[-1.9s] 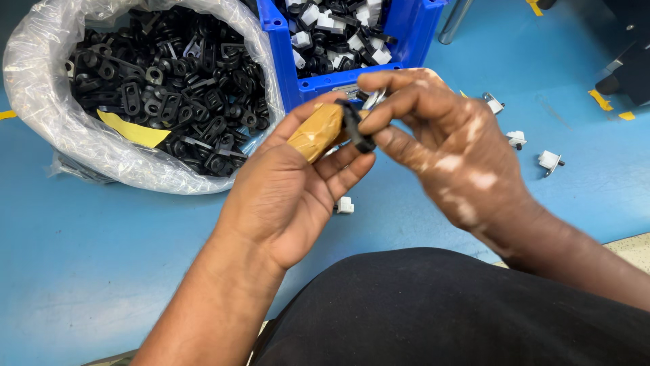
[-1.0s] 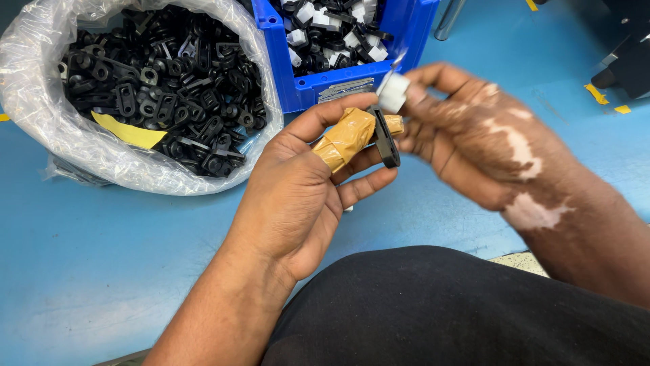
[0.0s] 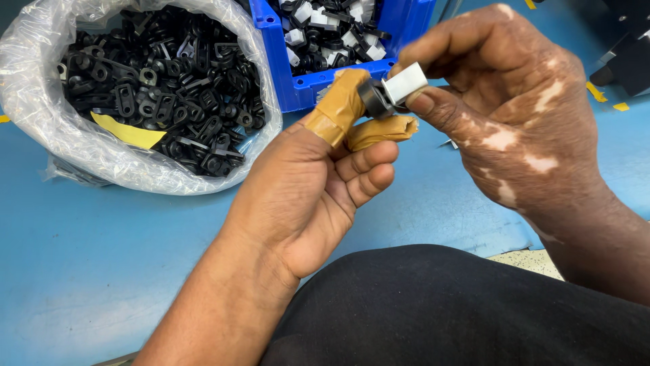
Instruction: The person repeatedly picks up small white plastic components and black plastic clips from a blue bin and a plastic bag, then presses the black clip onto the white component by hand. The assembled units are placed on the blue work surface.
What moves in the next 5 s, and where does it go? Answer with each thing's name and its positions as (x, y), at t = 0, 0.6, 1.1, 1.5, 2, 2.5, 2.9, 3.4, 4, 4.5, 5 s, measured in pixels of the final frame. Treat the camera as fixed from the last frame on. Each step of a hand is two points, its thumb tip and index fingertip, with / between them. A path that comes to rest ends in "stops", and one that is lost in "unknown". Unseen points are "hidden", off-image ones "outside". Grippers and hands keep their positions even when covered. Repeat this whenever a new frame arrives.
black oval rubber clip: (374, 98) (381, 84) (370, 135) (363, 119) (370, 64) (374, 89) (393, 77) (359, 141) hidden hidden hidden
white plastic switch with metal tab: (405, 83) (410, 65) (398, 79) (400, 75) (419, 56) (393, 91) (398, 107) (374, 143) hidden hidden hidden
black oval rubber clip: hidden hidden hidden hidden hidden hidden hidden hidden (204, 108) (313, 147) (341, 90)
white plastic switch with metal tab: (346, 206) (346, 206) (346, 206) (346, 206) (346, 206) (346, 206) (346, 206) (346, 206) (346, 206) (356, 137) (373, 95)
left hand: (339, 100)/(376, 108) (380, 103)/(381, 46) (365, 74)/(367, 28) (349, 82)/(336, 54) (344, 86)/(328, 43) (344, 92)/(334, 47) (388, 55)/outside (317, 125)/(341, 126) (207, 133)/(198, 110) (292, 144)/(304, 123) (311, 101)/(351, 105)
right hand: (414, 98)/(415, 59) (408, 78)/(401, 54) (398, 107)/(416, 55) (380, 98)/(396, 59) (384, 86)/(388, 69) (369, 92)/(389, 46) (375, 140)/(418, 79) (368, 201)/(378, 152) (338, 225)/(329, 201) (369, 144)/(363, 121) (389, 101)/(385, 65)

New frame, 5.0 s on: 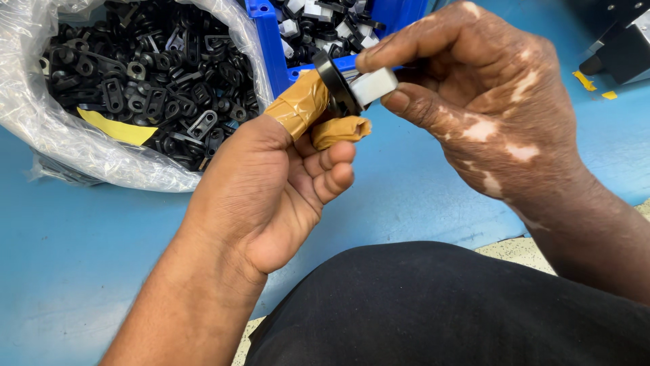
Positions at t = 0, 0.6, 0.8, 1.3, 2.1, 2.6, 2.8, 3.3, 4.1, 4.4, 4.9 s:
black oval rubber clip: (337, 83) (378, 67) (361, 35) (399, 47) (399, 82) (395, 64) (376, 67) (388, 78) hidden hidden hidden
white plastic switch with metal tab: (374, 86) (387, 26) (401, 30) (413, 28) (435, 19) (416, 36) (414, 43) (436, 37) (455, 39) (445, 40) (422, 43)
left hand: (307, 95)/(347, 99) (355, 67)/(348, 9) (316, 65)/(353, 61) (326, 104)/(342, 46) (375, 69)/(372, 2) (342, 63)/(361, 6) (346, 51)/(364, 13) (338, 63)/(349, 54) (347, 89)/(343, 69) (331, 54)/(350, 34) (348, 43)/outside
right hand: (387, 95)/(383, 57) (409, 43)/(404, 28) (416, 53)/(406, 39) (432, 41)/(419, 59) (419, 53)/(434, 20) (411, 75)/(414, 47) (412, 85)/(413, 54) (435, 66)/(439, 34) (434, 72)/(457, 87) (428, 71)/(447, 73) (387, 78)/(400, 50)

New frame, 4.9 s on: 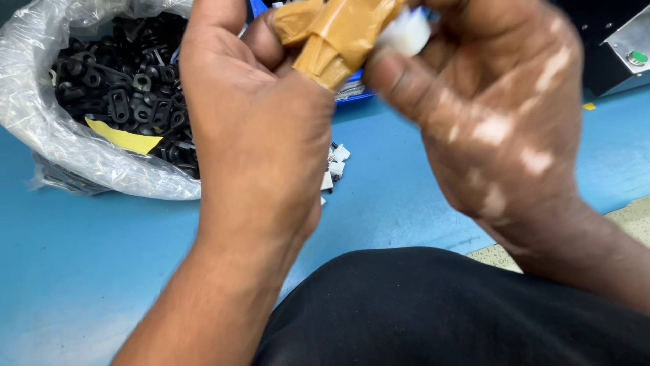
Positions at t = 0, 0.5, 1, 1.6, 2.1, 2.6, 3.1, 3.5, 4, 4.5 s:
black oval rubber clip: hidden (359, 63) (355, 49) (357, 73) (349, 84) hidden hidden hidden hidden hidden
white plastic switch with metal tab: (406, 34) (383, 64) (377, 58) (356, 75) (358, 91) hidden hidden hidden hidden hidden
black oval rubber clip: hidden hidden hidden hidden hidden hidden hidden (278, 118) (305, 120) (316, 101)
white plastic switch with metal tab: (341, 154) (341, 154) (341, 154) (341, 154) (341, 154) (341, 154) (330, 156) (311, 116) (322, 93) (342, 82)
left hand: (335, 37)/outside (334, 71)/outside (308, 57)/(333, 40) (311, 72)/(340, 39) (310, 80)/(339, 61) (244, 146)/(246, 127) (211, 119)/(205, 79) (248, 133)/(262, 116) (273, 115)/(292, 109) (286, 93)/(318, 89)
right hand: (374, 73)/(388, 43) (342, 105)/(392, 27) (351, 115)/(383, 49) (396, 59)/(371, 37) (393, 85)/(358, 54) (399, 58)/(404, 21) (328, 166)/(336, 147) (319, 131)/(303, 105) (342, 109)/(334, 74) (353, 87)/(349, 58)

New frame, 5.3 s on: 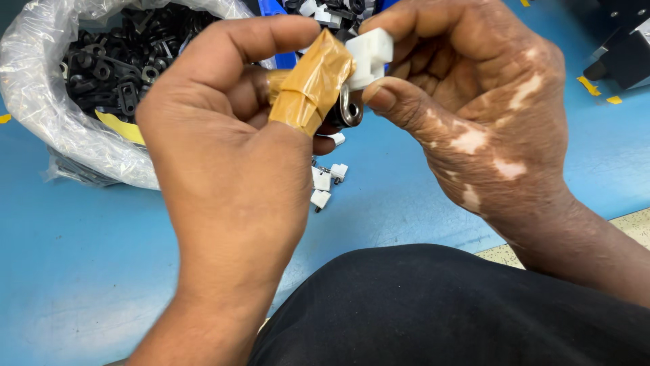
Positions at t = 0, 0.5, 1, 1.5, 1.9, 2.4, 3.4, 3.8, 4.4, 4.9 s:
black oval rubber clip: (345, 110) (349, 125) (369, 79) (368, 70) (367, 64) (365, 56) hidden hidden hidden hidden
white plastic switch with metal tab: (369, 57) (380, 57) (428, 37) (441, 80) (381, 98) (389, 75) hidden hidden hidden hidden
white plastic switch with metal tab: (534, 146) (534, 146) (534, 146) (534, 146) (534, 146) (534, 146) (534, 146) (479, 148) (428, 149) (400, 150)
white plastic switch with metal tab: (453, 129) (453, 129) (453, 129) (453, 129) (453, 129) (453, 129) (453, 129) (453, 129) (361, 139) (350, 151)
white plastic switch with metal tab: (498, 125) (498, 125) (498, 125) (498, 125) (498, 125) (498, 125) (498, 125) (498, 125) (433, 148) (391, 162)
left hand: (309, 86)/(307, 27) (357, 47)/outside (356, 50)/(354, 28) (354, 92)/(334, 53) (339, 72)/(317, 18) (340, 78)/(330, 40) (245, 132)/(253, 113) (228, 149)/(242, 116) (209, 112)/(213, 86) (247, 136)/(239, 93)
right hand: (368, 90)/(378, 32) (378, 98)/(392, 43) (403, 92)/(413, 50) (393, 99)/(405, 82) (354, 100)/(367, 66) (362, 117)/(399, 48) (441, 56)/outside (482, 105)/(515, 61) (363, 158)/(366, 135) (389, 159)/(386, 144)

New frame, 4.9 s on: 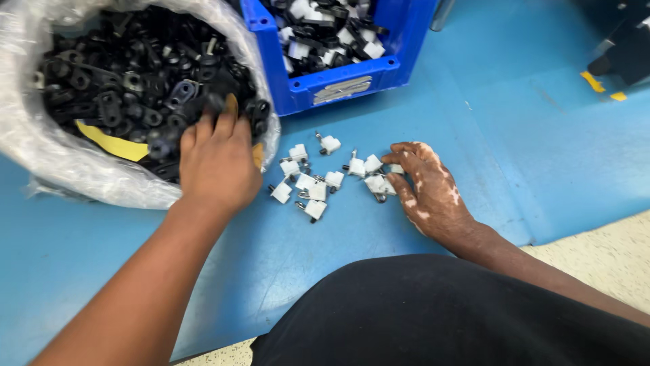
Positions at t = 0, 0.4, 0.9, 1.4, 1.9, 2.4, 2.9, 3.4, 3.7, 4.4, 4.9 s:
black oval rubber clip: hidden hidden (195, 98) (324, 132) (364, 165) (355, 124) (376, 124) (352, 130) (383, 114) (356, 107) (338, 103)
white plastic switch with metal tab: (397, 168) (395, 175) (394, 151) (354, 121) (378, 142) (398, 138) (392, 107) (382, 123) (431, 109) (370, 145) (361, 141)
white plastic switch with metal tab: (390, 186) (382, 200) stops
left hand: (244, 153)/(235, 110) (202, 120)/(182, 102) (196, 113)/(189, 90) (281, 137)/(297, 121) (327, 154)/(357, 130) (318, 136)/(358, 140) (343, 153)/(335, 86) (332, 131)/(330, 67) (351, 120)/(346, 58) (332, 63)/(313, 18) (319, 128)/(302, 80)
right hand: (386, 176)/(383, 161) (382, 183)/(392, 172) (400, 154)/(386, 146) (369, 128)/(358, 105) (381, 150)/(379, 115) (399, 136)/(400, 103) (398, 126)/(388, 77) (394, 153)/(403, 96) (391, 111)/(360, 76) (347, 114)/(356, 83) (343, 154)/(371, 90)

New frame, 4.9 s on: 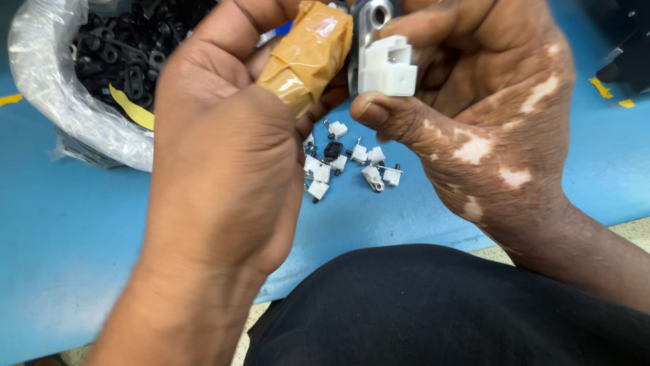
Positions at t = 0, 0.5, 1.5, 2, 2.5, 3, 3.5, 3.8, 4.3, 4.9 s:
white plastic switch with metal tab: (337, 129) (342, 125) (345, 122) (370, 85) (402, 45) (375, 48) (388, 76) (394, 39) (399, 39) (444, 21)
white plastic switch with metal tab: (387, 67) (389, 121) hidden hidden hidden hidden hidden hidden hidden hidden
black oval rubber clip: hidden hidden (344, 241) (340, 120) (354, 102) (357, 91) (344, 73) (364, 61) (371, 106) hidden
left hand: (338, 76)/(324, 21) (347, 155)/(331, 93) (331, 251)/(343, 243) (313, 107)/(327, 101) (314, 87)/(339, 94) (317, 76)/(349, 85) (321, 89)/(354, 89) (387, 64)/outside (374, 30)/outside (365, 56)/(349, 20)
right hand: (362, 101)/(398, 32) (352, 165)/(364, 113) (348, 134)/(349, 113) (372, 94)/(378, 70) (393, 76)/(393, 6) (382, 84)/(386, 37) (402, 89)/(400, 50) (392, 53)/(384, 22) (387, 76)/(400, 12) (407, 52)/(414, 37)

